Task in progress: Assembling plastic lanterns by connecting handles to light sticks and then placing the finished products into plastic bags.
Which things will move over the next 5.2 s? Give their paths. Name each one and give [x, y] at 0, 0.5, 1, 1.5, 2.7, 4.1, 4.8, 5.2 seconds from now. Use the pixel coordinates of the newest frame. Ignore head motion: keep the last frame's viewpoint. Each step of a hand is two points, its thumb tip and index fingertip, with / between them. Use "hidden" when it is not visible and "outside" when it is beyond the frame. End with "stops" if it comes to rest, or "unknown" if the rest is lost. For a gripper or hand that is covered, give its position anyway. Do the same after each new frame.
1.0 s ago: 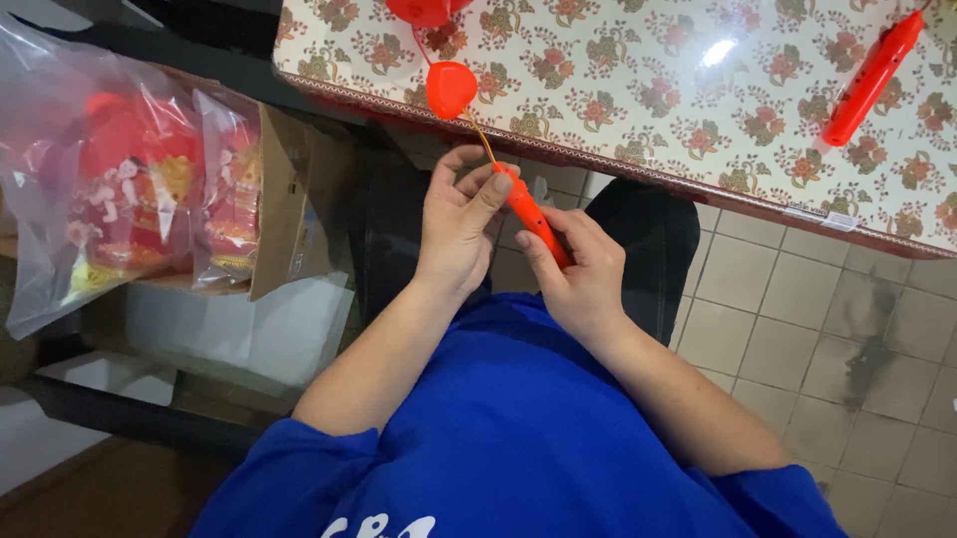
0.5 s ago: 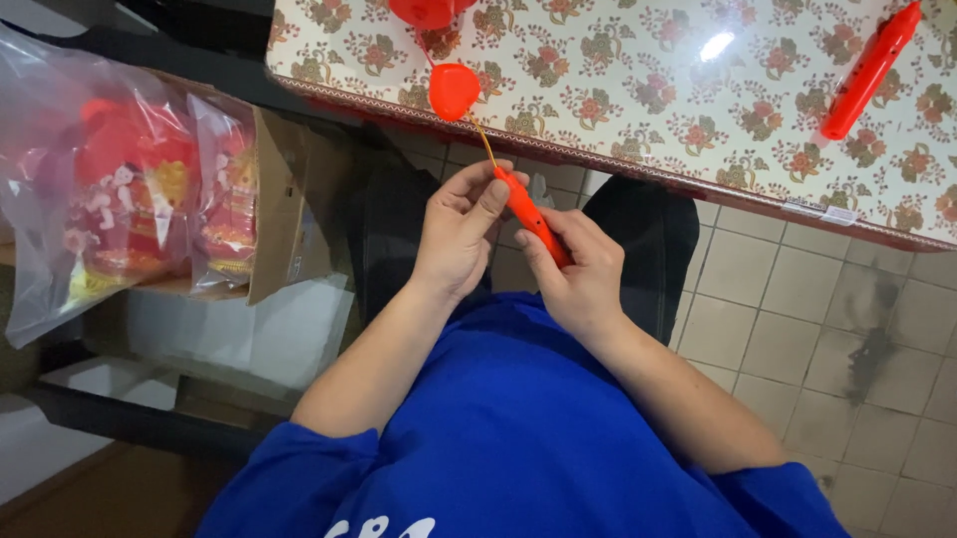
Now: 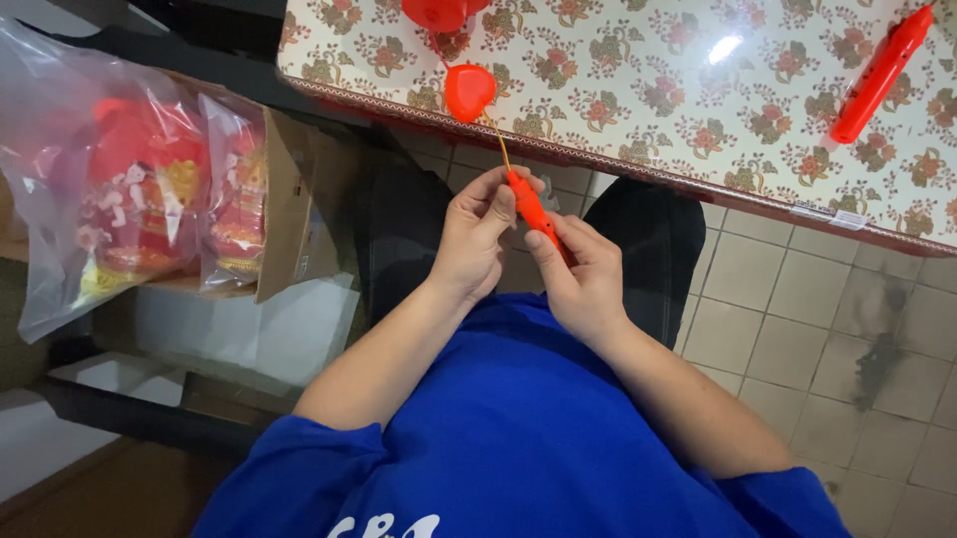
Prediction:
red plastic lantern handle stick: [534, 212] [529, 213] [530, 216] [531, 221] [529, 219] [529, 229] [540, 245] [556, 251]
left hand: [513, 186]/[527, 169] [512, 194]/[530, 174] [510, 196]/[526, 182] [511, 202]/[526, 186] [515, 208]/[524, 186] [524, 203]/[527, 183] [439, 150]/[502, 138] [411, 115]/[444, 128]
right hand: [532, 234]/[530, 219] [536, 226]/[519, 245] [534, 231]/[533, 239] [549, 213]/[534, 259] [532, 240]/[516, 246] [540, 228]/[519, 240] [551, 240]/[517, 255] [565, 243]/[532, 262]

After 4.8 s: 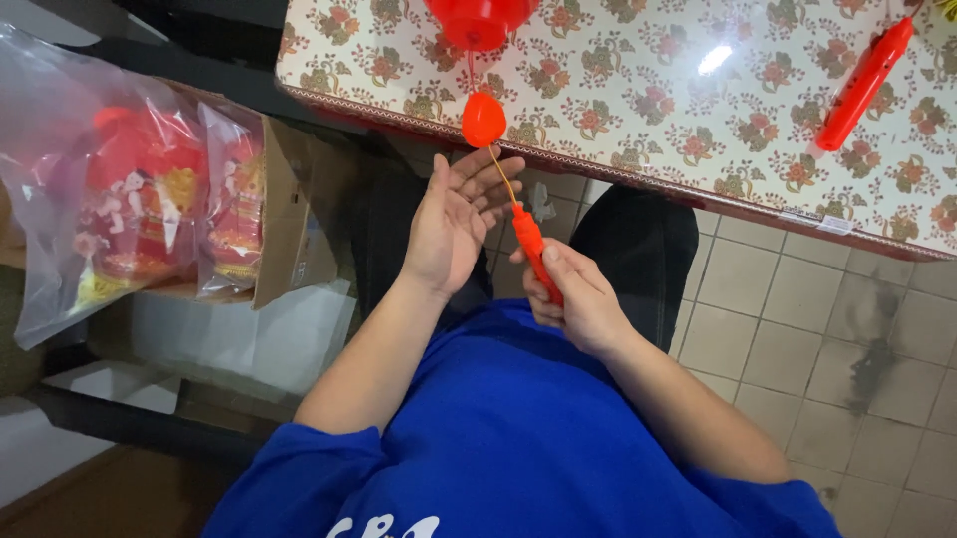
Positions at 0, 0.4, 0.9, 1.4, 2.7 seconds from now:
red plastic lantern handle stick: [535, 251] [551, 257] [549, 273] [529, 288] [530, 296]
red floral plastic lantern: [480, 18] [480, 18] [496, 3] [375, 36] [368, 6]
left hand: [437, 158]/[498, 146] [410, 124]/[441, 136] outside [298, 87]/[368, 22] [306, 108]/[365, 23]
right hand: [547, 247]/[513, 261] [560, 249]/[528, 268] [552, 263]/[533, 289] [535, 271]/[513, 298] [530, 282]/[512, 307]

